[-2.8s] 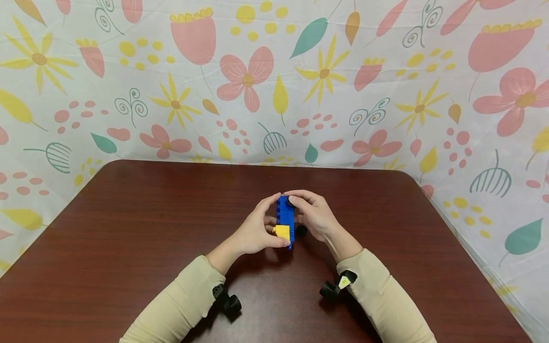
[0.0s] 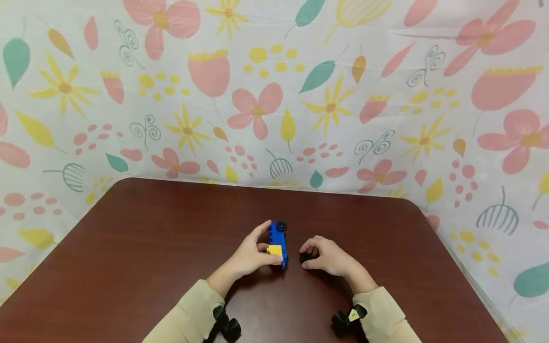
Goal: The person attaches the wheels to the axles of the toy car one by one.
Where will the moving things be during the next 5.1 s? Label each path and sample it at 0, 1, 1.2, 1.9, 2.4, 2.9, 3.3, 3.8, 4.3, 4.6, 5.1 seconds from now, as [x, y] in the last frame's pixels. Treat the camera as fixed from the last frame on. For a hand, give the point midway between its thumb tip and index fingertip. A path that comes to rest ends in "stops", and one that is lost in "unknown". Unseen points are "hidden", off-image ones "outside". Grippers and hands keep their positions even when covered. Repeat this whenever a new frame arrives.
blue and yellow toy car: [278, 242] [291, 236] [290, 237] [288, 234] [288, 233] [286, 233] [286, 234] [287, 234] [286, 232] [283, 229] [288, 231]
black toy wheel: [305, 257] [307, 234] [303, 235] [295, 240] [296, 243] [294, 242] [294, 243] [295, 243] [294, 240] [291, 235] [295, 243]
left hand: [286, 238] [298, 231] [299, 230] [296, 229] [296, 228] [295, 228] [295, 229] [295, 231] [294, 227] [291, 225] [297, 229]
right hand: [311, 259] [315, 235] [315, 238] [304, 239] [305, 233] [304, 235] [306, 238] [308, 239] [304, 235] [304, 232] [308, 226]

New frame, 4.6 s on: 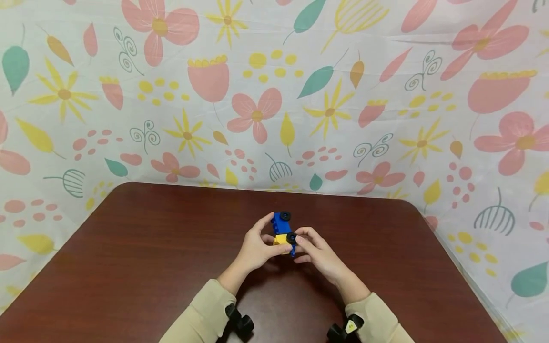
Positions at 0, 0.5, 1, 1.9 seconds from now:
blue and yellow toy car: [283, 232] [288, 233] [290, 243] [288, 234]
black toy wheel: [292, 238] [296, 246] [296, 257] [285, 249]
left hand: [291, 228] [297, 232] [300, 239] [289, 239]
right hand: [304, 235] [308, 228] [306, 219] [315, 217]

